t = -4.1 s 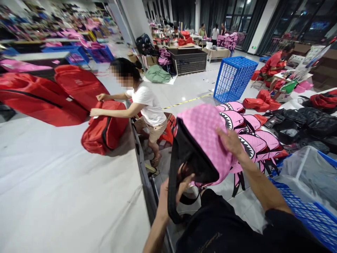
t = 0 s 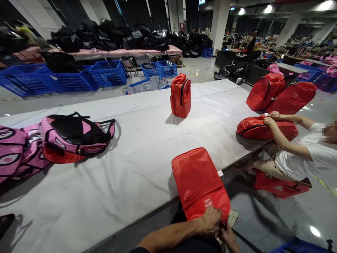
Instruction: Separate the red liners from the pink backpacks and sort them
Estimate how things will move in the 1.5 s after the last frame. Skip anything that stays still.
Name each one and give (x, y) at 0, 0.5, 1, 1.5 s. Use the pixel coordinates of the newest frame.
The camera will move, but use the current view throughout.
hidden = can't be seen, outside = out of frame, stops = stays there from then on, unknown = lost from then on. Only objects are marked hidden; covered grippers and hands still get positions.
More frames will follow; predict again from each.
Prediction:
pink backpack with red lining: hidden (226, 182) (209, 165) (216, 179)

